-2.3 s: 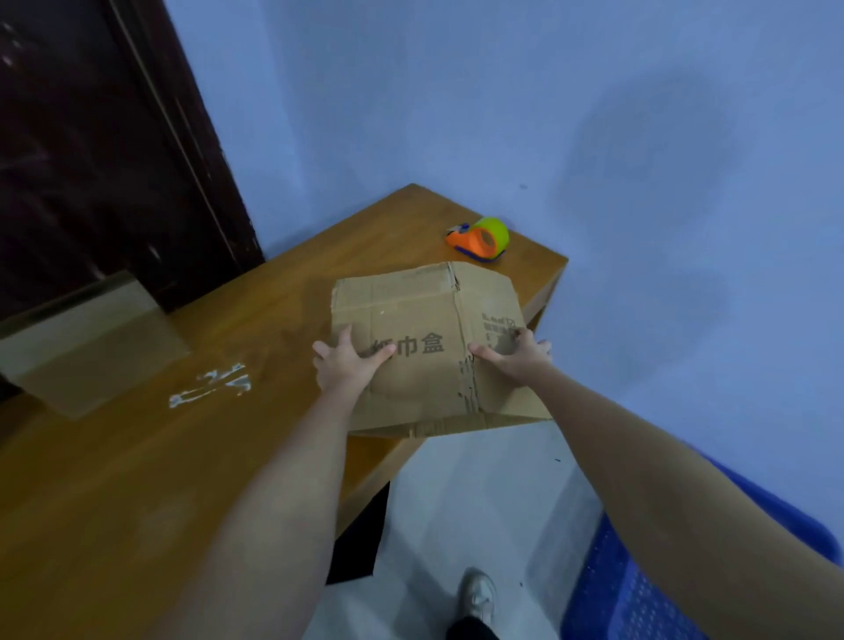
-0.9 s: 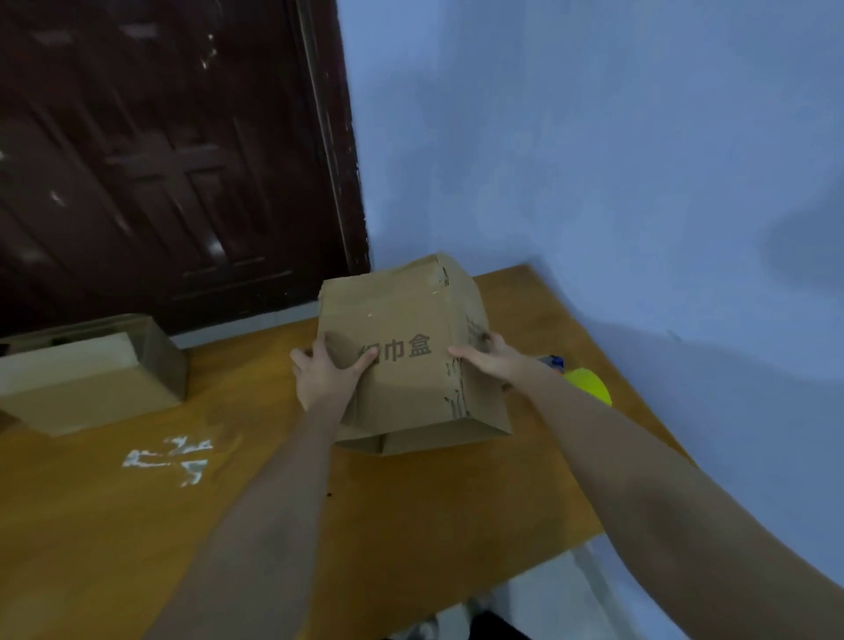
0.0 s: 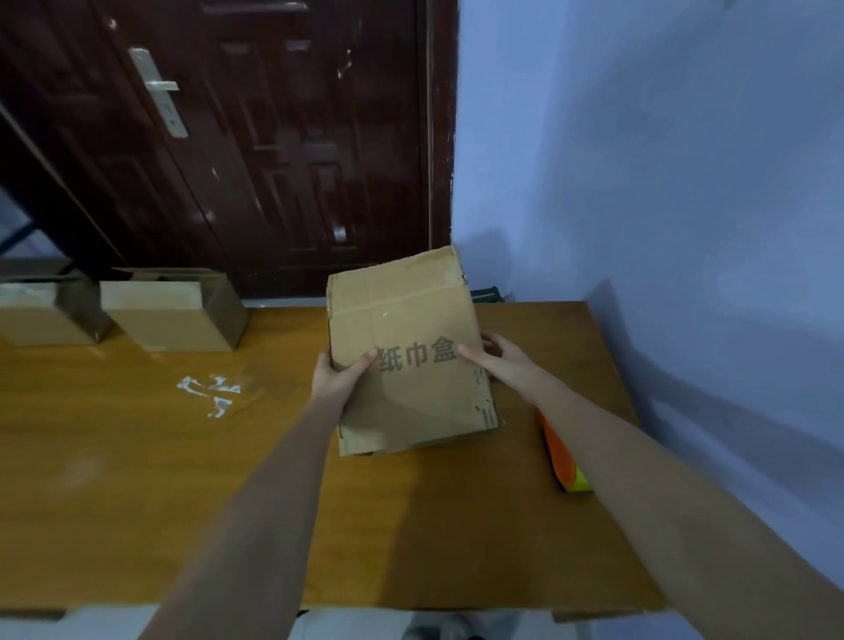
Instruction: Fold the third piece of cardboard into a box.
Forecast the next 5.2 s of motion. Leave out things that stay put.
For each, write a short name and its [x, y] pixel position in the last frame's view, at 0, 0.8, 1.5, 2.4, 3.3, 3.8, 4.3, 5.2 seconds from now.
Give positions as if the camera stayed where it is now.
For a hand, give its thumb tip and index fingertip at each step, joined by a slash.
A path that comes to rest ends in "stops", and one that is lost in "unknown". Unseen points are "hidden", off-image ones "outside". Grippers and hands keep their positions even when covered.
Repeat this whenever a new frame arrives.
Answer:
printed cardboard box: [409, 354] [421, 368] [427, 388] [415, 388] [393, 390] [409, 395] [426, 400] [427, 409]
left hand: [375, 350]/[337, 347] [391, 419]/[338, 366] [351, 447]/[333, 404] [363, 337]/[361, 294] [297, 321]/[348, 334] unknown
right hand: [455, 345]/[474, 332] [466, 416]/[505, 364] [521, 420]/[508, 396] [462, 355]/[475, 295] [473, 385]/[454, 343] unknown

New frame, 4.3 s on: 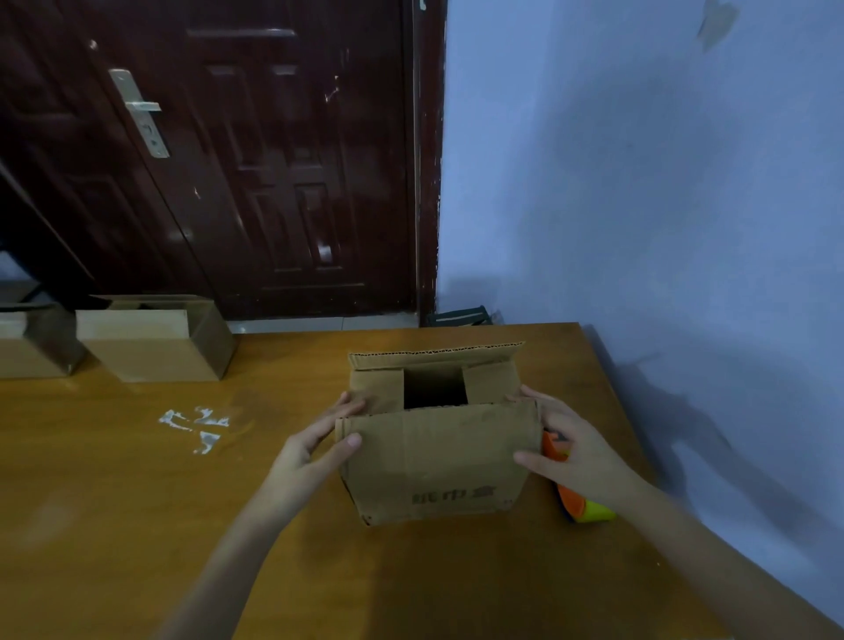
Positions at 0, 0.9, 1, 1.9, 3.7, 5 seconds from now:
printed cardboard box: [438, 435] [436, 443] [438, 441] [433, 438] [435, 392] [433, 407]
left hand: [370, 439]/[372, 399] [367, 427]/[383, 375] [371, 425]/[388, 396] [427, 445]/[423, 377] [362, 327]/[343, 374] [395, 430]/[353, 402]
right hand: [508, 453]/[503, 403] [497, 437]/[498, 357] [501, 436]/[497, 384] [472, 434]/[469, 380] [496, 297]/[501, 351] [470, 435]/[504, 393]

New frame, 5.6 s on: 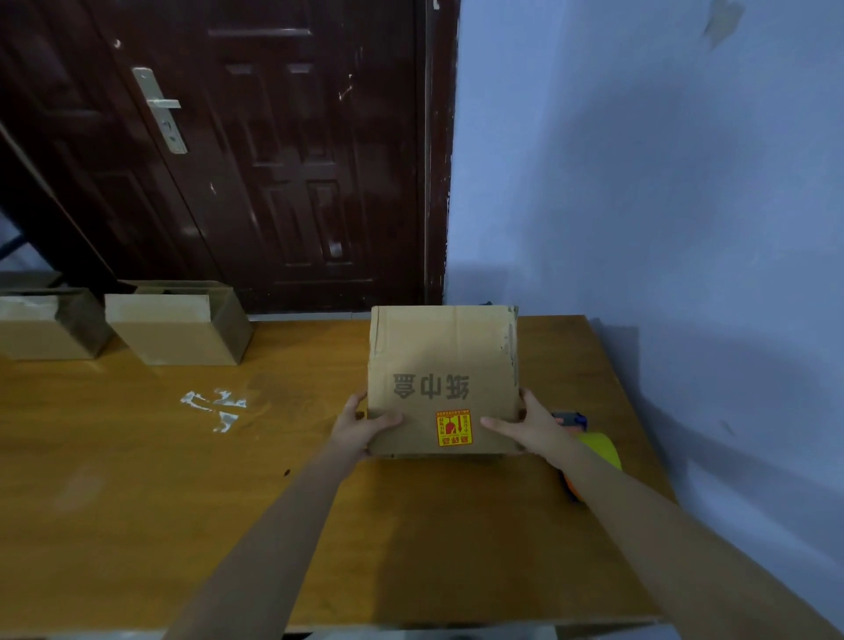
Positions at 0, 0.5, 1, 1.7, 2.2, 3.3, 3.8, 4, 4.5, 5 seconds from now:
printed cardboard box: [443, 381] [446, 401] [449, 421] [444, 420] [442, 421] [443, 424] stops

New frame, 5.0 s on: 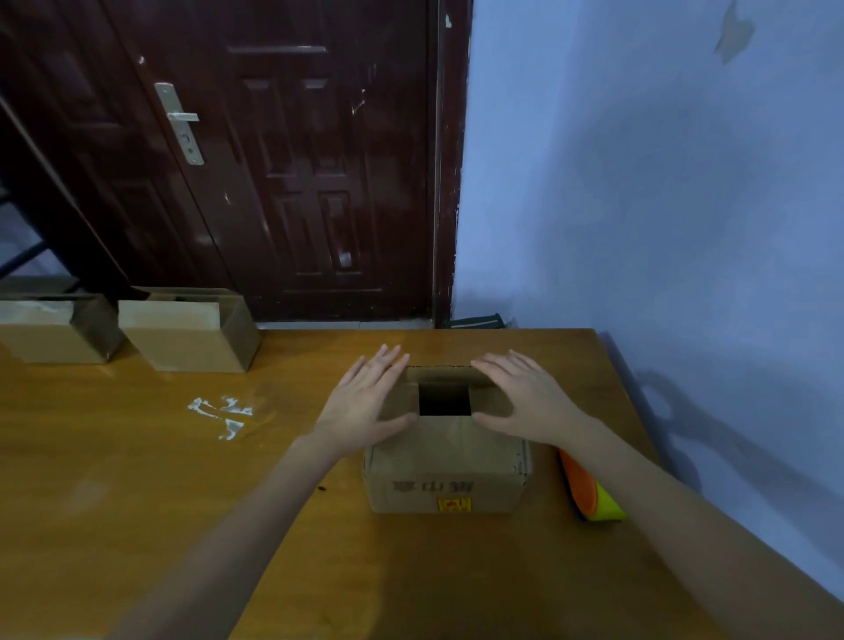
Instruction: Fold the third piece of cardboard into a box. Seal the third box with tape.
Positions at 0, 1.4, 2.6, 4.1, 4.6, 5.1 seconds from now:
blue and orange tape dispenser with yellow-green roll: [589, 491] [589, 491] [666, 472] [646, 394] [540, 386] [496, 410]
left hand: [418, 409]/[407, 347] [410, 425]/[408, 386] [581, 488]/[609, 461] [554, 293]/[540, 301] [448, 360]/[472, 374] [435, 379]/[445, 391]
right hand: [466, 409]/[467, 353] [509, 433]/[502, 396] [593, 494]/[623, 488] [529, 412]/[556, 350] [492, 379]/[533, 342] [465, 379]/[510, 344]

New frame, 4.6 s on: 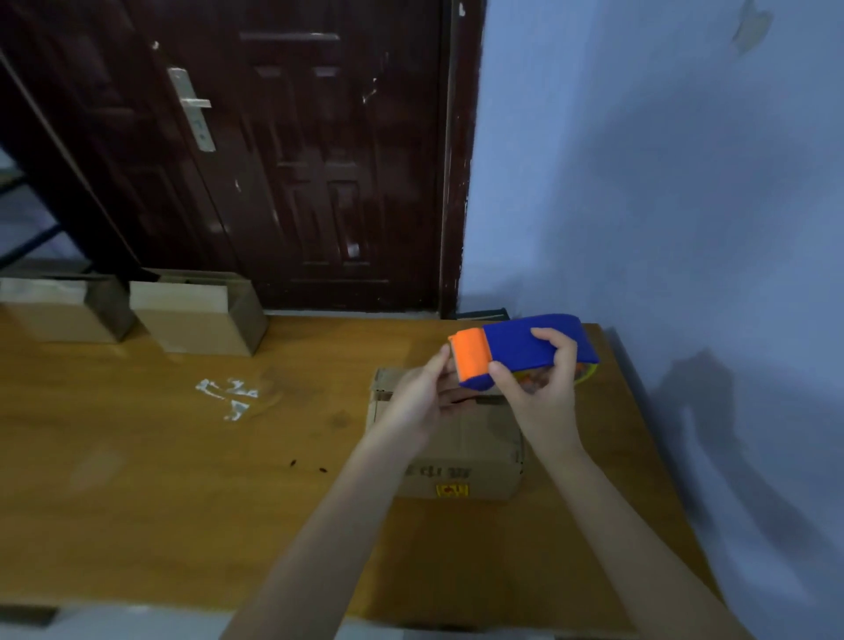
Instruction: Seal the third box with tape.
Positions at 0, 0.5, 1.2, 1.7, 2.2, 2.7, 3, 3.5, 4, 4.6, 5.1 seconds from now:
printed cardboard box: [448, 438] [448, 438] [448, 438] [448, 438] [448, 438] [448, 438] [448, 438] [448, 438] [448, 438] [436, 435] [429, 434]
blue and orange tape dispenser with yellow-green roll: [522, 354] [499, 359] [465, 361] [502, 353] [495, 370] [488, 383] [484, 387] [481, 387] [471, 378] stops
left hand: [448, 347]/[471, 361] [435, 365]/[444, 377] [387, 353]/[387, 381] [334, 361]/[335, 381] [348, 369]/[353, 379] [349, 381]/[350, 388] [347, 378]/[346, 391] [347, 385]/[342, 408] [362, 400]/[355, 416] [360, 433]/[369, 450] [391, 414]/[363, 383]
right hand: [490, 365]/[531, 330] [464, 365]/[509, 331] [433, 359]/[473, 330] [463, 357]/[499, 324] [455, 375]/[484, 344] [450, 391]/[479, 362] [444, 401]/[472, 369] [437, 409]/[459, 379] [432, 417]/[440, 381] [430, 415]/[441, 382] [434, 411]/[446, 387]

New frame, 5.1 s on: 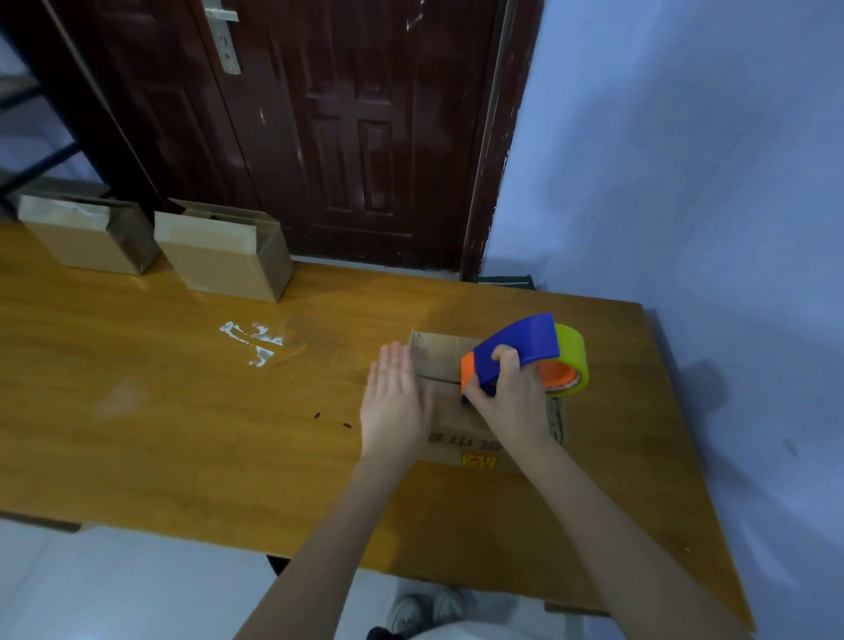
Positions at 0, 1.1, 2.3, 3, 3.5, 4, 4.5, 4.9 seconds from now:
printed cardboard box: [468, 405] [480, 410] [487, 411] [465, 407] stops
blue and orange tape dispenser with yellow-green roll: [526, 359] [556, 368] [643, 411] [616, 398] [616, 398] [621, 387] [634, 391] [727, 415]
left hand: [429, 380]/[400, 344] [452, 394]/[446, 360] [458, 401]/[449, 363] [481, 411]/[468, 368] [511, 414]/[499, 371] stops
right hand: [473, 381]/[490, 358] [513, 370]/[550, 347] [586, 415]/[632, 392] [561, 403]/[607, 377] [562, 405]/[604, 377] [570, 390]/[619, 363] [584, 392]/[631, 365] [678, 404]/[734, 385]

